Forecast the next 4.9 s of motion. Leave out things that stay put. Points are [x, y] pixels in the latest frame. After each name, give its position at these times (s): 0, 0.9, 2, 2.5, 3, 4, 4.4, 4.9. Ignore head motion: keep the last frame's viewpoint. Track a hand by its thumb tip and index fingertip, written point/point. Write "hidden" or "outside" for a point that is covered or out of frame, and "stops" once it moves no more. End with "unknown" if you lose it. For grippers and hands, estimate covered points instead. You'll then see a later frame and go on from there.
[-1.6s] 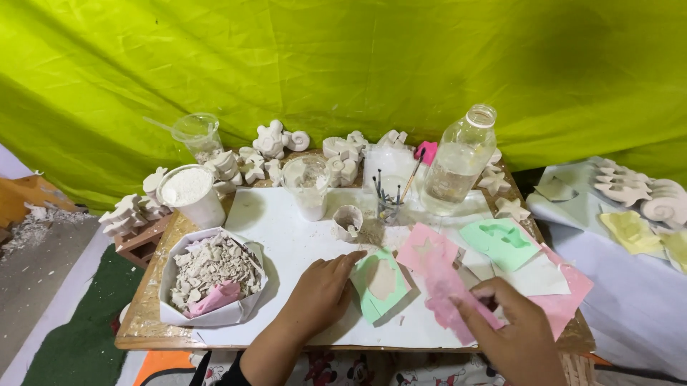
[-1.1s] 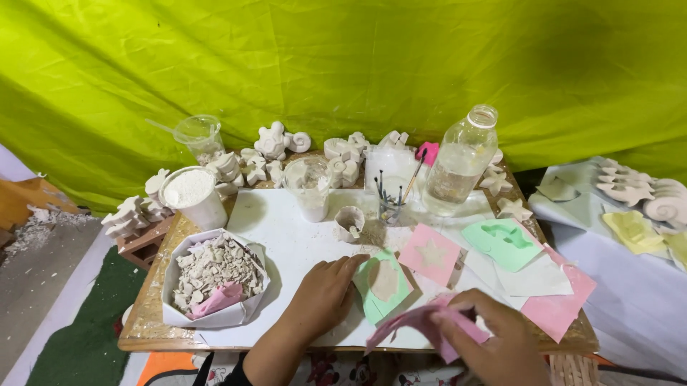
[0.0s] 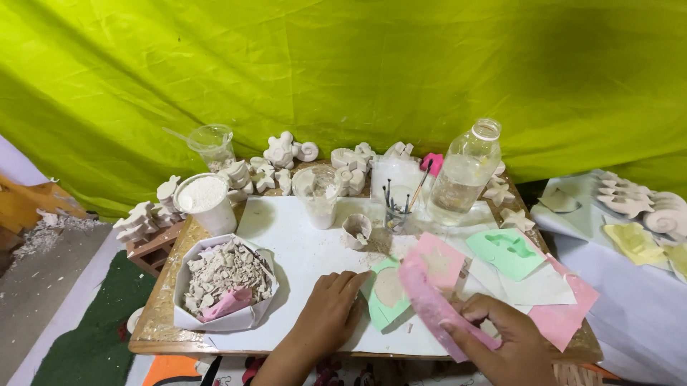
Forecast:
pink paper strip: [435, 306] [463, 279] [438, 301] [433, 301] [437, 294] [434, 299] [441, 306] [451, 288]
left hand: [359, 300]/[371, 274] [344, 284]/[347, 257] [331, 284]/[335, 290] [330, 286]/[336, 293] [331, 280]/[338, 282] [312, 265]/[314, 256] [318, 265]/[320, 259] [329, 274]/[327, 272]
right hand: [450, 323]/[467, 333] [485, 289]/[498, 297] [455, 307]/[461, 312] [445, 316]/[453, 316] [459, 300]/[465, 309] [452, 303]/[458, 302] [459, 307]/[464, 305] [462, 297]/[475, 304]

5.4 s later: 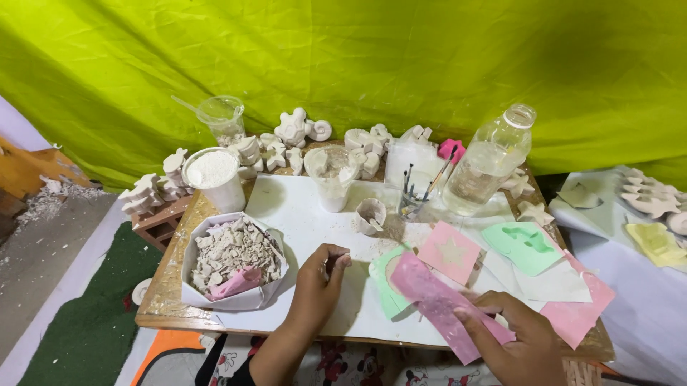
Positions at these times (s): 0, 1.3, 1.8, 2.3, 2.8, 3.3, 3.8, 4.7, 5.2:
pink paper strip: [442, 303] [463, 283] [453, 296] [465, 283] [441, 316] [479, 271] [458, 294] [481, 271] [473, 279]
left hand: [345, 258]/[348, 259] [355, 264]/[352, 261] [354, 263]/[347, 263] [350, 267]/[348, 267] [349, 265]/[350, 264] [352, 262]/[350, 260] [359, 267]/[357, 265] stops
right hand: [463, 314]/[474, 315] [480, 296]/[489, 302] [476, 300]/[480, 306] [481, 296]/[492, 302] [461, 318]/[472, 325] [486, 283]/[496, 293] [472, 305]/[486, 306] [501, 280]/[506, 283] [488, 293]/[506, 306]

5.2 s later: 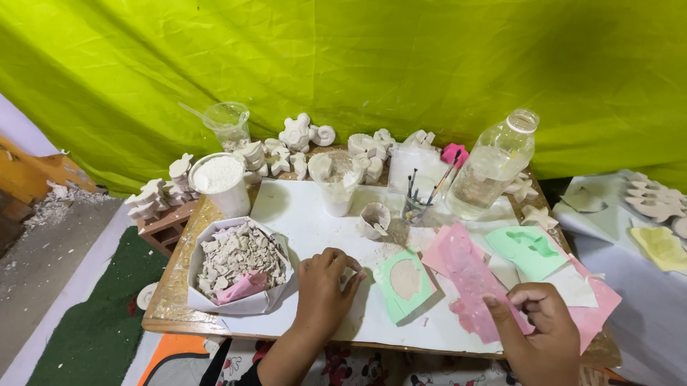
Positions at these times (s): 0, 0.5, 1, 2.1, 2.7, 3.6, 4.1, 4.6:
pink paper strip: [477, 283] [461, 301] [484, 291] [465, 301] [484, 279] [455, 304] [499, 275] [446, 307]
left hand: [363, 274]/[358, 270] [361, 279]/[355, 278] [362, 270]/[351, 270] [356, 269]/[358, 262] [355, 270]/[362, 261] [339, 278]/[359, 254] [346, 273]/[358, 252] [351, 273]/[360, 259]
right hand: [492, 297]/[510, 311] [489, 307]/[504, 318] [494, 299]/[508, 312] [484, 313]/[498, 319] [498, 296]/[510, 307] [482, 308]/[492, 314] [508, 288]/[524, 299] [470, 313]/[486, 318]

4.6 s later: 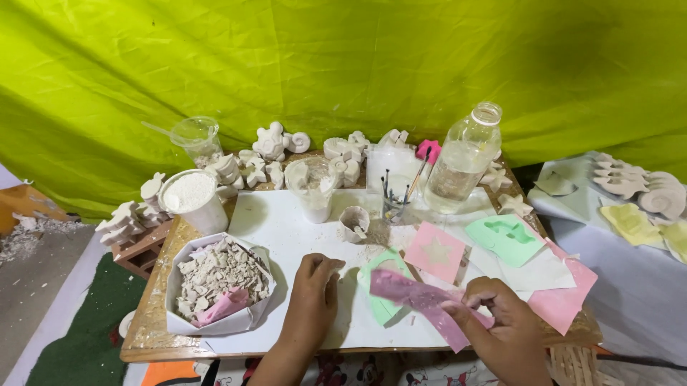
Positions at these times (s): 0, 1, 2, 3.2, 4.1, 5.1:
pink paper strip: [427, 301] [440, 288] [484, 266] [530, 269] [507, 251] [446, 244]
pink star mold: [435, 252] [435, 252] [435, 252] [449, 256] [441, 249] [433, 254]
left hand: [333, 277]/[342, 262] [353, 295]/[363, 267] [363, 299]/[364, 273] [440, 280]/[454, 241] [432, 278]/[423, 226] [430, 275]/[421, 224]
right hand: [450, 306]/[466, 309] [455, 299]/[471, 304] [491, 269]/[503, 280] [544, 280]/[565, 299] [527, 263]/[542, 282] [429, 286]/[438, 277]

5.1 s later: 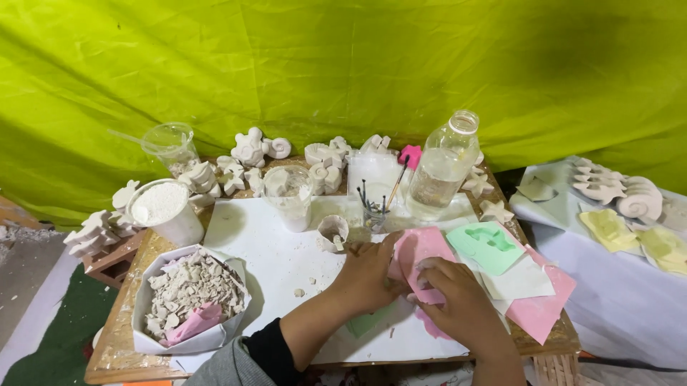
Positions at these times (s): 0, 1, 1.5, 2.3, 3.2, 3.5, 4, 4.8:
pink paper strip: [426, 257] [483, 278] [676, 260] [639, 229] outside outside hidden hidden
pink star mold: [413, 268] [489, 248] outside [655, 227] outside outside hidden hidden
green mold filled with plaster: [367, 318] [367, 318] [367, 318] [367, 318] [367, 318] [364, 319] [364, 312] [393, 291]
white paper piece: [522, 281] [522, 281] [522, 281] [522, 281] [522, 281] [522, 281] [521, 297] [515, 291]
left hand: [412, 288]/[403, 235] [407, 278]/[414, 245] [360, 298]/[369, 266] [305, 370]/[322, 339] [374, 290]/[387, 272] [376, 288]/[385, 278] [386, 278]/[378, 282] [384, 255]/[383, 262]
right hand: [411, 299]/[420, 289] [514, 259]/[500, 250] outside [676, 213]/outside [484, 251]/[484, 242] [474, 276]/[484, 267] [482, 297]/[489, 301] [504, 284]/[497, 286]

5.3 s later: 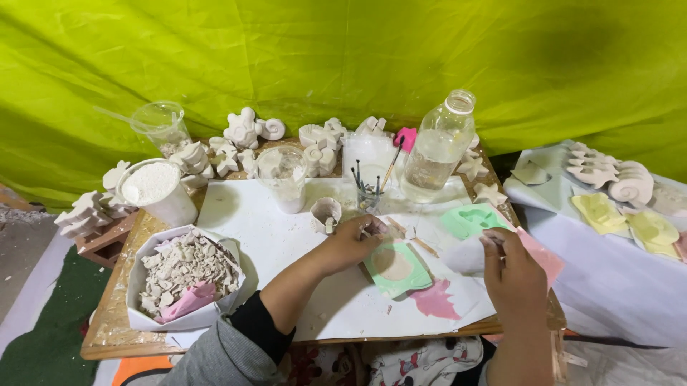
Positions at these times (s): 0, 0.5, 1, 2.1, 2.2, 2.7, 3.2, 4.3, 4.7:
white paper piece: [470, 254] [462, 246] [408, 257] [362, 297] [374, 261] [307, 307] [317, 282] [432, 262] [423, 289]
left hand: [381, 235]/[382, 236] [385, 234]/[382, 236] [386, 231]/[382, 215] [390, 230]/[390, 229] [390, 230]/[393, 229] [389, 228]/[389, 229] [389, 231]/[387, 221] [381, 276]/[388, 255] [343, 247]/[342, 242]
right hand: [487, 245]/[488, 236] [484, 255]/[495, 234] [441, 267]/[443, 252] [448, 268]/[438, 270] [452, 248]/[446, 242] [425, 272]/[418, 272] [430, 259]/[428, 258] [478, 272]/[482, 276] [457, 283]/[467, 295]

